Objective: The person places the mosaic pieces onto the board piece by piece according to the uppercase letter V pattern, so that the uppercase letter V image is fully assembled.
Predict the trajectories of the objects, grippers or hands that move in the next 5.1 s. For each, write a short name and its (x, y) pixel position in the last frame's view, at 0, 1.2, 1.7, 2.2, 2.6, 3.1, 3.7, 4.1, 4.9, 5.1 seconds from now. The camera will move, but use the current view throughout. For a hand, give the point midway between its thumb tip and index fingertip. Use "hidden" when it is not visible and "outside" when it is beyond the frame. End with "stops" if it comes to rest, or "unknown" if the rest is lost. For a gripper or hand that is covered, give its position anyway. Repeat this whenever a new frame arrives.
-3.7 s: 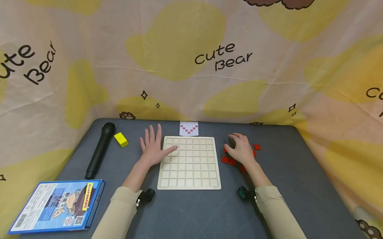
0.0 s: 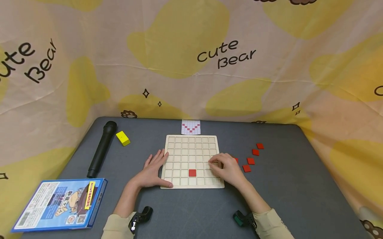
red square mosaic tile: hidden (225, 158) (203, 161) (186, 165) stops
right hand: (208, 165) (225, 160) (203, 163) (185, 167) (184, 166) (185, 166) (211, 161) (229, 161) (231, 161) (228, 161)

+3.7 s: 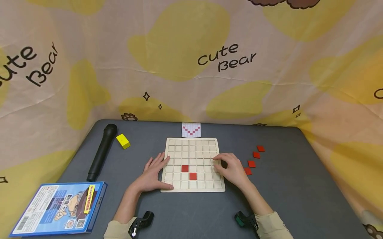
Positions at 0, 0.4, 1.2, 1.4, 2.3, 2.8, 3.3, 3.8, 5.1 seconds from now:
red square mosaic tile: (236, 164) (236, 164) (234, 163) (231, 163) (203, 160) (186, 161) (178, 160) stops
right hand: (211, 163) (230, 164) (231, 164) (228, 164) (199, 162) (182, 161) (176, 163) (176, 163) (249, 163)

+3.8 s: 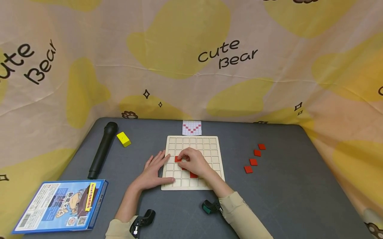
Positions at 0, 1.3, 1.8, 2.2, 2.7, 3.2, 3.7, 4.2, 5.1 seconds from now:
red square mosaic tile: (253, 162) (253, 162) (253, 161) (243, 157) (217, 155) (193, 156) (179, 154) (171, 152) (172, 153)
right hand: (176, 161) (249, 161) (250, 162) (240, 157) (214, 156) (190, 156) (175, 154) (168, 152) (183, 149)

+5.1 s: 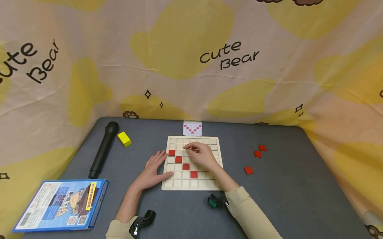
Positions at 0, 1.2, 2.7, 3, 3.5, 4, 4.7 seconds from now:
red square mosaic tile: (249, 171) (249, 171) (242, 169) (232, 167) (212, 166) (202, 167) (202, 167)
left hand: (167, 163) (170, 170) stops
right hand: (184, 150) (247, 171) (240, 170) (230, 168) (210, 168) (201, 168) (207, 164)

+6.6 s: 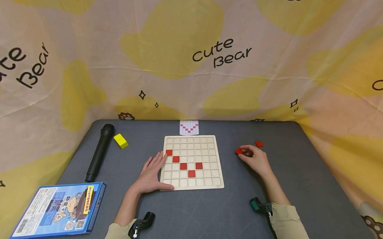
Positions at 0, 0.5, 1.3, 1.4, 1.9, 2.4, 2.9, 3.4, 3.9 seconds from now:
red square mosaic tile: (239, 152) (221, 154) (206, 158) stops
red square mosaic tile: (259, 144) (259, 144) (259, 144) (259, 144) (259, 144) (259, 144) (259, 143) (255, 144) (250, 145)
right hand: (238, 152) (219, 154) (204, 158) (204, 158) (216, 154) (240, 146) (257, 144) (256, 144) (250, 146)

